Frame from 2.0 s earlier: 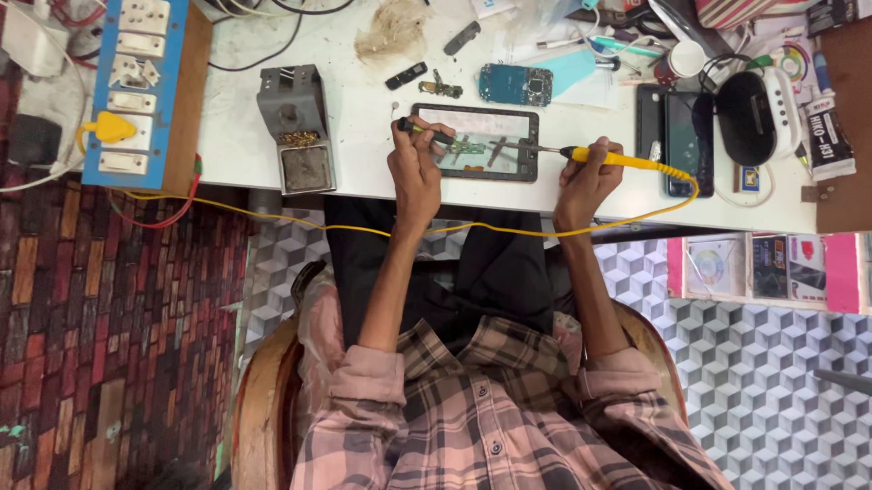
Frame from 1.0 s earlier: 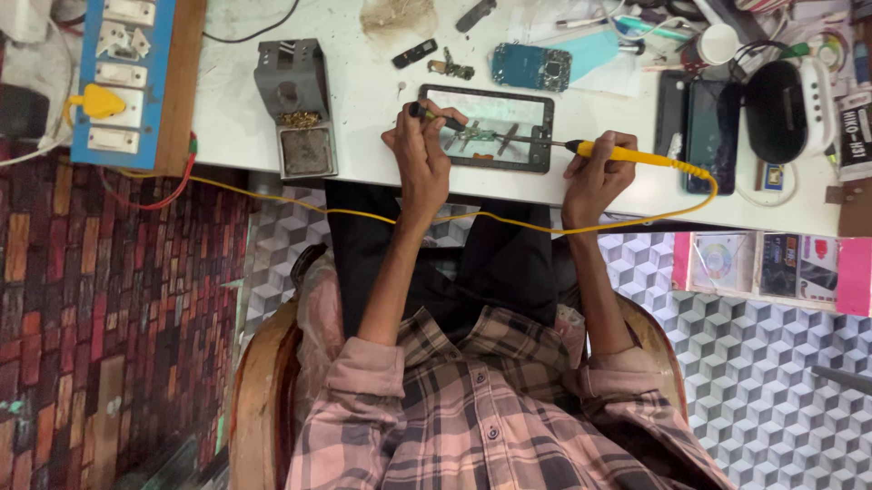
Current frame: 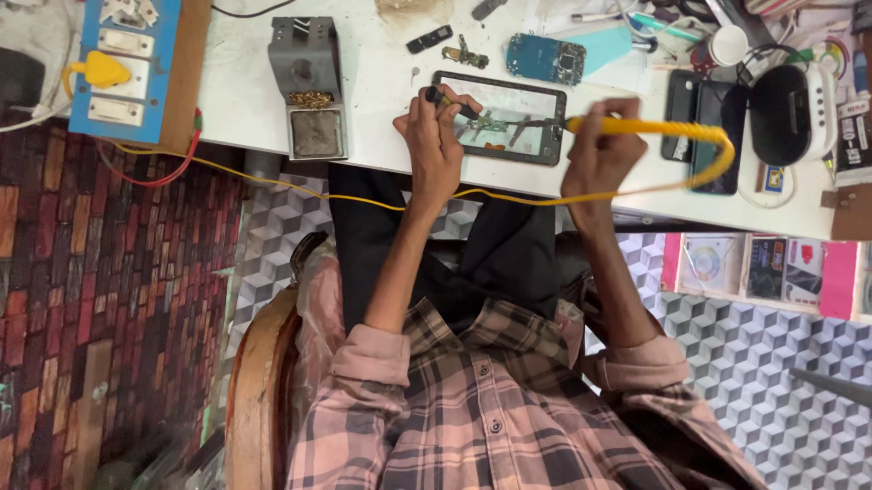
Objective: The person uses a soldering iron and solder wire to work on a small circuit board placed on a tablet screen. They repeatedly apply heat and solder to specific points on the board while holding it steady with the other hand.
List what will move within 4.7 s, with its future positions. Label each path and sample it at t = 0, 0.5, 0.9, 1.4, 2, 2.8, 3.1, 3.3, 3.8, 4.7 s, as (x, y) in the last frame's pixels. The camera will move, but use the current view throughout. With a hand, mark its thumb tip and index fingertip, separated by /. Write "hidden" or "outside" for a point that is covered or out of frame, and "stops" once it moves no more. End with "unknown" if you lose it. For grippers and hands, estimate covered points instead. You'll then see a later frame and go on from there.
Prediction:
yellow soldering iron: (594, 125) (609, 147) (610, 146) (610, 148) (607, 148) (608, 148) (607, 149) (608, 148) (605, 143) (550, 145)
right hand: (597, 102)/(593, 114) (627, 142)/(621, 148) (633, 132)/(622, 147) (633, 143)/(619, 145) (632, 143)/(618, 146) (635, 143)/(618, 148) (633, 143)/(616, 148) (629, 144)/(619, 148) (616, 132)/(611, 140) (534, 131)/(543, 143)

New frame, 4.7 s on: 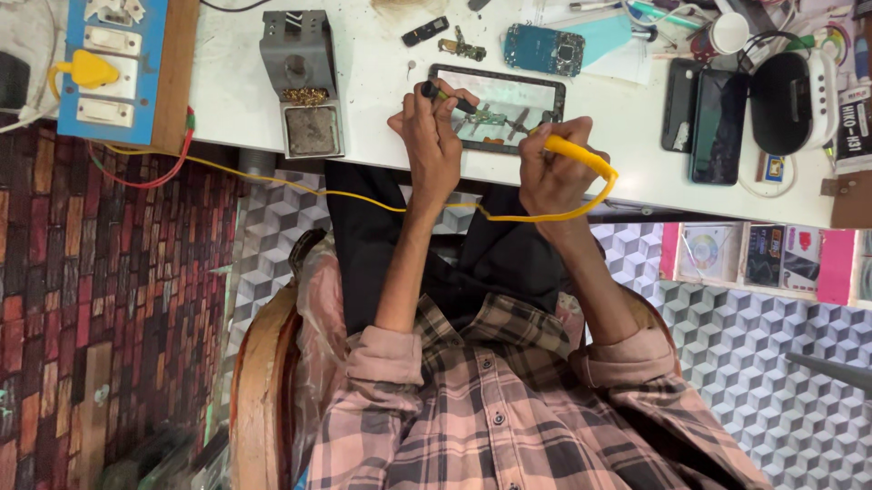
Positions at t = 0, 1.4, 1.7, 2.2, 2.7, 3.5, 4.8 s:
yellow soldering iron: (555, 142) (608, 134) (608, 132) (610, 134) (611, 138) (607, 125) (600, 103)
black and green precision screwdriver: (454, 101) (455, 99) (455, 99) (455, 99) (455, 102) (466, 99) (476, 100)
left hand: (446, 93)/(454, 88) (450, 98)/(453, 88) (451, 96)/(451, 87) (452, 95)/(451, 87) (453, 99)/(455, 96) (461, 95)/(465, 90) (468, 94)/(474, 92)
right hand: (539, 127)/(548, 140) (635, 121)/(621, 132) (633, 116)/(615, 131) (631, 119)/(614, 132) (628, 121)/(617, 130) (592, 105)/(597, 116) (576, 88)/(591, 104)

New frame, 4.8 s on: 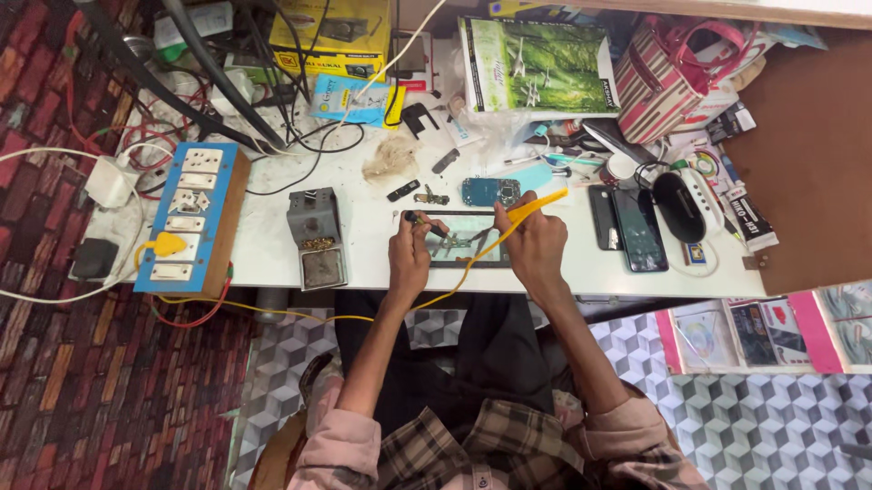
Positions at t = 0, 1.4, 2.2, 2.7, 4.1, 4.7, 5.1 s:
yellow soldering iron: (515, 215) (583, 227) (552, 241) stops
black and green precision screwdriver: (429, 226) (424, 224) (423, 225) (423, 227) (423, 226) (410, 222) (421, 226)
left hand: (422, 222)/(426, 221) (417, 222)/(421, 218) (418, 220)/(419, 220) (417, 221)/(421, 222) (416, 222)/(419, 222) (401, 215)/(406, 216) (415, 220)/(420, 218)
right hand: (494, 207)/(510, 217) (597, 226)/(578, 219) (570, 230)/(555, 236) (561, 231)/(546, 235) stops

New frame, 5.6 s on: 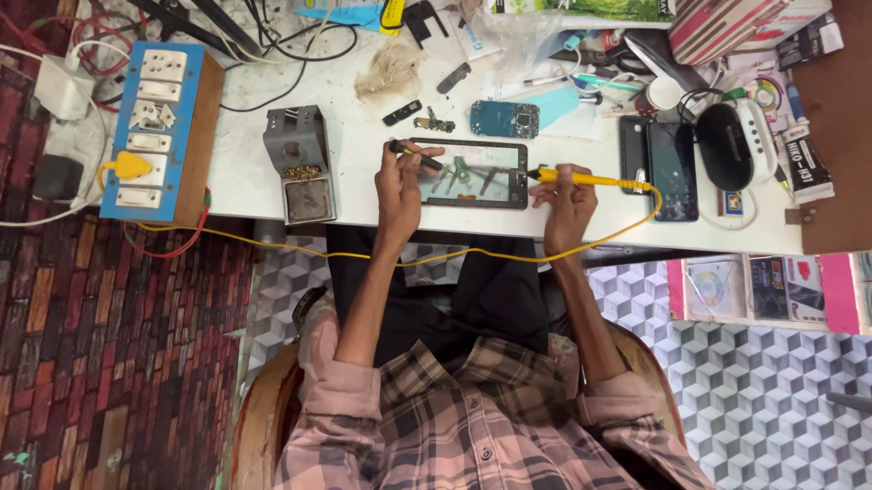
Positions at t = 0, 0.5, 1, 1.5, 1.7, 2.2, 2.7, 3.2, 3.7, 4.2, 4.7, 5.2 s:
yellow soldering iron: (559, 176) (554, 186) (568, 185) (570, 179) (570, 182) (572, 180) (575, 177) (581, 174) (579, 179) (579, 177) (571, 181) (574, 183)
right hand: (568, 168)/(557, 168) (567, 174)/(555, 180) (592, 176)/(573, 180) (598, 174)/(578, 178) (588, 172)/(574, 178) (600, 176)/(576, 175) (599, 169)/(576, 171) (613, 171)/(583, 170) (609, 172)/(583, 174) (608, 171)/(580, 173) (592, 169)/(573, 181) (594, 171)/(574, 181)

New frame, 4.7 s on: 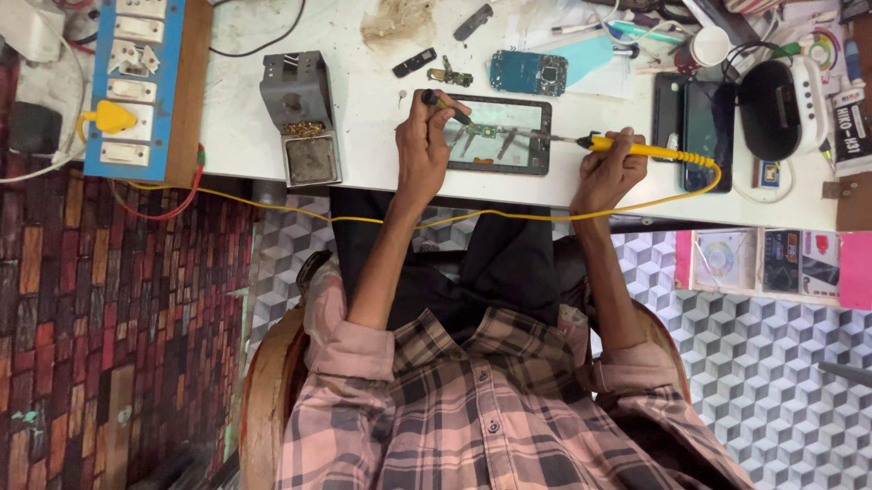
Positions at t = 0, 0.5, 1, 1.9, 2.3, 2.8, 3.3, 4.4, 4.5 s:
yellow soldering iron: (606, 144) (610, 146) (613, 147) (598, 95) (582, 99) (582, 89) (614, 133) (610, 145) (609, 145)
right hand: (632, 131)/(609, 144) (633, 133)/(609, 144) (629, 132)/(608, 140) (585, 68)/(594, 95) (570, 72)/(582, 109) (549, 67)/(567, 90) (633, 117)/(619, 127) (632, 131)/(614, 146) (629, 132)/(613, 146)

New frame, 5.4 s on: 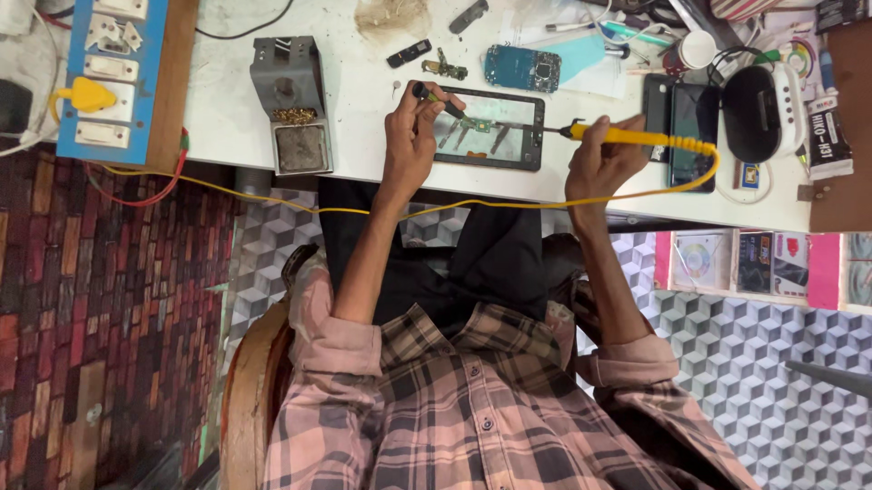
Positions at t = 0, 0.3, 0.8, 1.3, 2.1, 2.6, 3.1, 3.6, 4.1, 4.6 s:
yellow soldering iron: (599, 133) (589, 113) (598, 105) (611, 139) (596, 140) (591, 144) (587, 143) (579, 104) (588, 106) (570, 108)
left hand: (437, 97)/(445, 95) (439, 96)/(443, 96) (440, 100)/(443, 100) (439, 95)/(444, 95) (439, 96)/(444, 96) (438, 95)/(445, 96) (438, 99)/(441, 99) (438, 91)/(442, 92) (471, 333)/(487, 321) (530, 442)/(551, 421)
right hand: (603, 119)/(600, 139) (588, 90)/(593, 114) (598, 76)/(601, 102) (641, 125)/(611, 135) (619, 124)/(595, 137) (615, 131)/(592, 143) (597, 124)/(588, 140) (573, 83)/(583, 109) (573, 89)/(583, 107) (556, 89)/(565, 110)

